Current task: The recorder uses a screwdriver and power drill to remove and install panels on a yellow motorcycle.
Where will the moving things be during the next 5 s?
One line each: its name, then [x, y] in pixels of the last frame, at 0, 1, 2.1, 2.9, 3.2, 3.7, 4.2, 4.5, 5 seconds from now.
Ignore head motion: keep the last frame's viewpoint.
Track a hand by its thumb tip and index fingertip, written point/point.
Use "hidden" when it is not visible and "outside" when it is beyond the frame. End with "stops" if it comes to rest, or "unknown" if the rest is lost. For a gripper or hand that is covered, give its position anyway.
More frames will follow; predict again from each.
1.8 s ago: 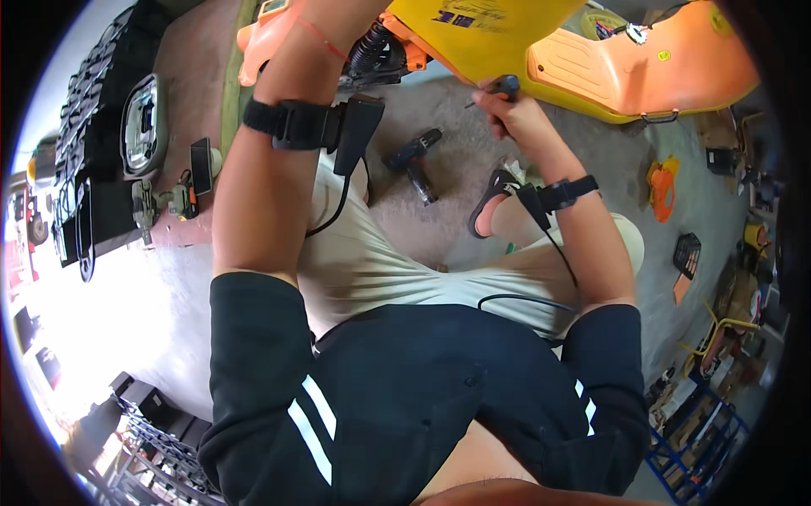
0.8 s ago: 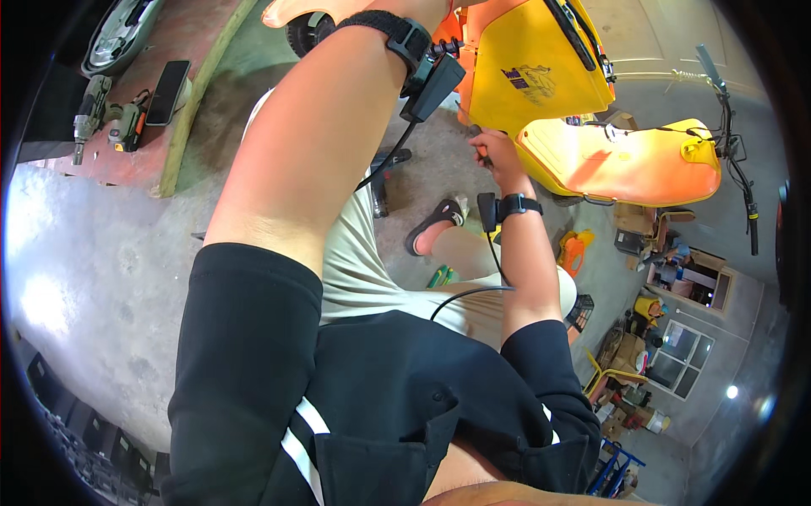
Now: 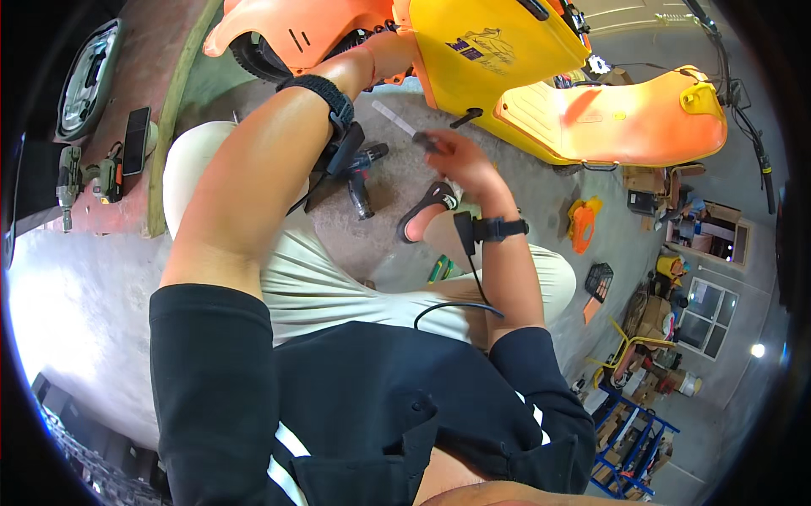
screwdriver with black and orange handle: [416, 134] [439, 146] [429, 88] [456, 162] [434, 160] [421, 125] [425, 131] [431, 115] [431, 118]
left hand: [401, 67]/[409, 64] [397, 66]/[397, 71] [413, 51]/[409, 58] [388, 61]/[394, 57] [404, 36]/[405, 47] [389, 36]/[392, 47] stops
right hand: [429, 157]/[427, 137] [456, 166]/[452, 147] [428, 119]/[437, 101] [445, 168]/[448, 166] [433, 163]/[430, 168] [419, 127]/[413, 133] [436, 121]/[431, 128] [446, 120]/[439, 123] [447, 120]/[441, 122]

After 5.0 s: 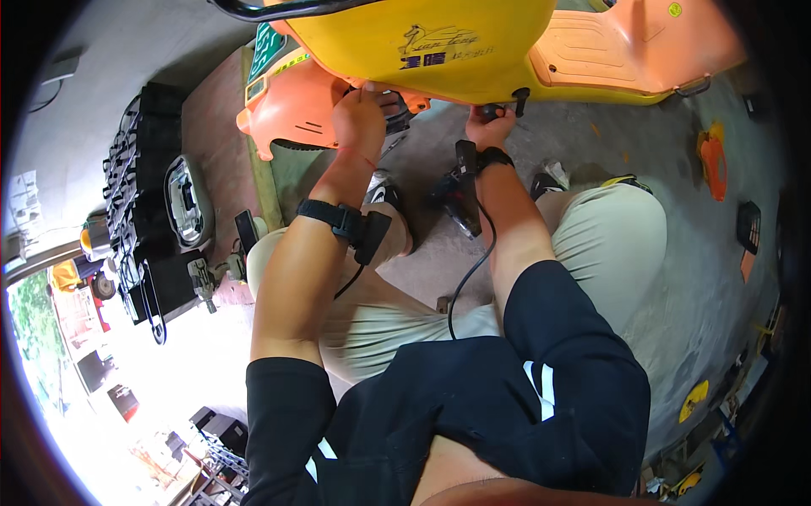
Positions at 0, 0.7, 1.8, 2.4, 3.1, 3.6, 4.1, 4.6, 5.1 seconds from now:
screwdriver with black and orange handle: [489, 113] [488, 114] [494, 116] [510, 107] [534, 181] [529, 163] [506, 160] stops
left hand: [367, 82]/[384, 86] [369, 81]/[386, 88] [383, 86]/[396, 84] [410, 70]/[417, 78] [411, 57]/[415, 64] [387, 65]/[391, 73] [369, 62]/[373, 67] [334, 72]/[341, 77] [329, 78]/[332, 84]
right hand: [507, 106]/[500, 112] [506, 106]/[500, 108] [506, 104]/[503, 104] [510, 99]/[509, 102] [518, 193]/[526, 195] [504, 165]/[508, 164] unknown

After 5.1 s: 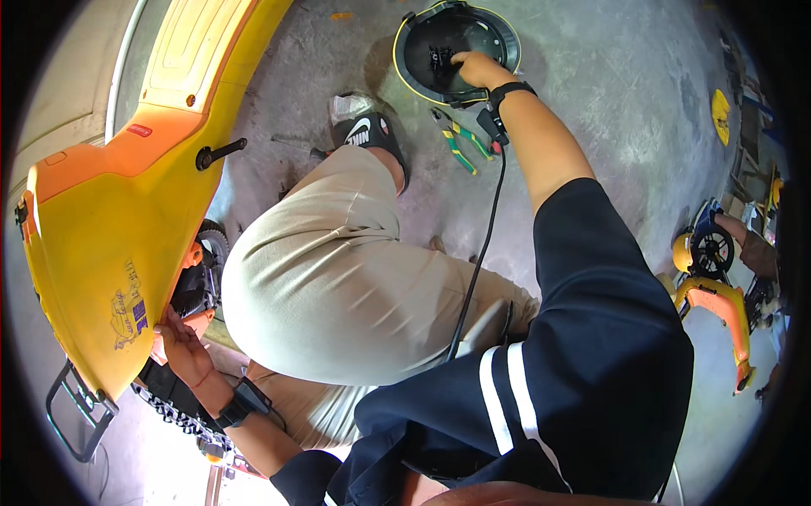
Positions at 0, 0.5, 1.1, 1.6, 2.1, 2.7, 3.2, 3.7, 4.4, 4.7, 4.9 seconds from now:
right hand: [467, 66]/[454, 56] [454, 72]/[445, 56] [463, 60]/[457, 56] [452, 62]/[452, 56] [445, 54]/[450, 55] [449, 56]/[455, 56] [446, 56]/[450, 55] [484, 53]/[483, 49] [470, 52]/[467, 51] [451, 65]/[446, 58] [450, 61]/[447, 54]

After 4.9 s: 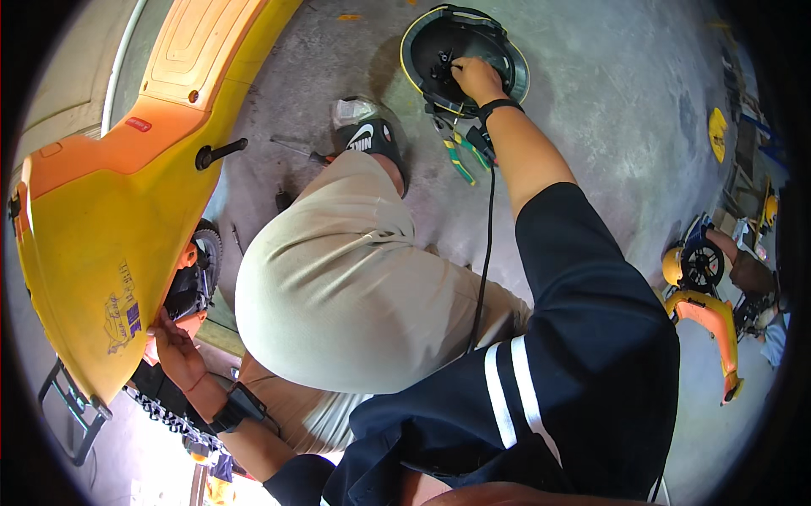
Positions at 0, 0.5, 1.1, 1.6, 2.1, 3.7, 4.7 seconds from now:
right hand: [455, 70]/[452, 62] [458, 75]/[452, 67] [478, 84]/[470, 78] [482, 81]/[472, 73] [480, 78]/[468, 66] [470, 72]/[468, 62] [473, 64]/[468, 52]

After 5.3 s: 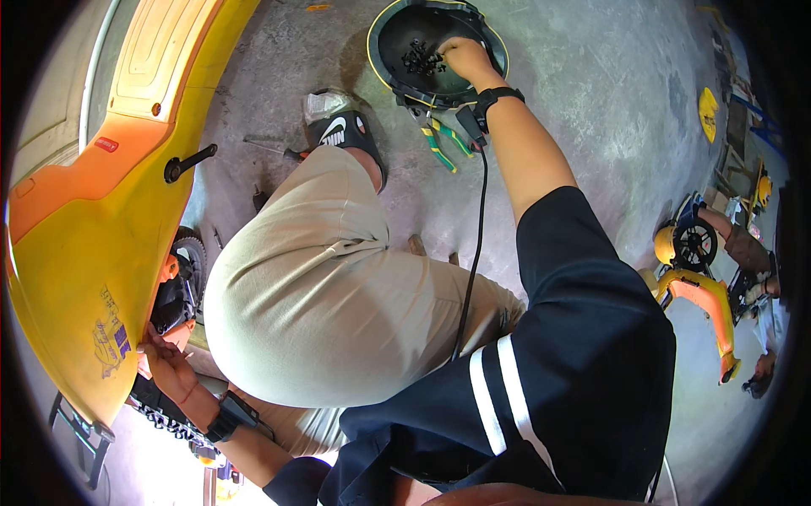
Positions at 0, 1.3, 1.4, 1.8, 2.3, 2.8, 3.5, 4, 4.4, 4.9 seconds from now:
yellow helmet with black lining: [438, 53] [438, 50] [439, 50] [441, 54] [395, 48] stops
small screw: hidden hidden hidden hidden hidden [123, 459] [136, 329] [133, 340] [133, 338] [129, 327]
left hand: [136, 342]/[143, 325] [137, 343]/[144, 326] [138, 343]/[144, 325] [139, 338]/[143, 320] [143, 319]/[151, 307] [136, 298]/[149, 283] [137, 309]/[146, 291] stops
right hand: [448, 53]/[437, 50] [411, 61]/[410, 54] [410, 62]/[410, 55] [419, 74]/[419, 68] outside [133, 477]/[115, 463] [137, 334]/[128, 325] [136, 341]/[128, 341] [134, 339]/[128, 338] [131, 333]/[124, 319]

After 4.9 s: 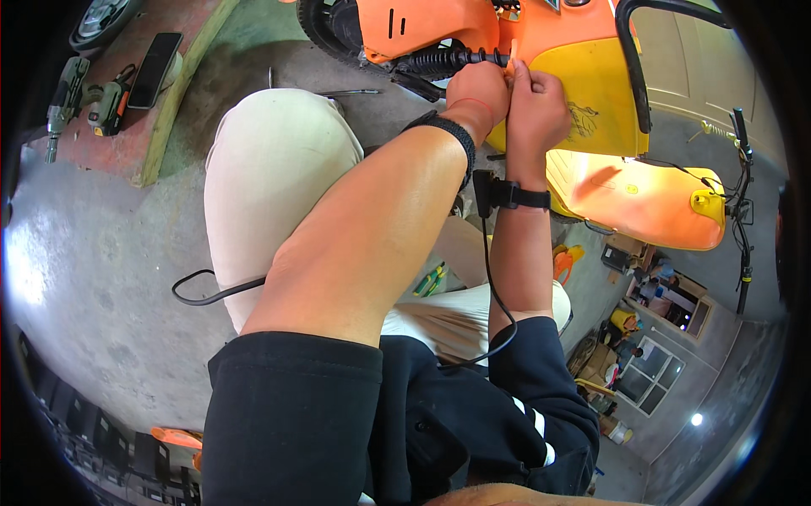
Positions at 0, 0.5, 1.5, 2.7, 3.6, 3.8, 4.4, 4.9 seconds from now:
blue cordless power drill: hidden hidden [381, 163] [523, 181] [509, 144] [509, 143] [520, 144] [544, 175]
left hand: [509, 78]/[499, 86] [503, 81]/[488, 88] [495, 77]/[482, 87] [508, 56]/[499, 48] [507, 53]/[504, 52] stops
right hand: [515, 65]/[528, 79] [528, 101]/[522, 122] [364, 184]/[382, 177] [487, 190]/[493, 182] [479, 158]/[490, 147] [481, 158]/[494, 146] [482, 155]/[490, 148] [507, 184]/[514, 173]

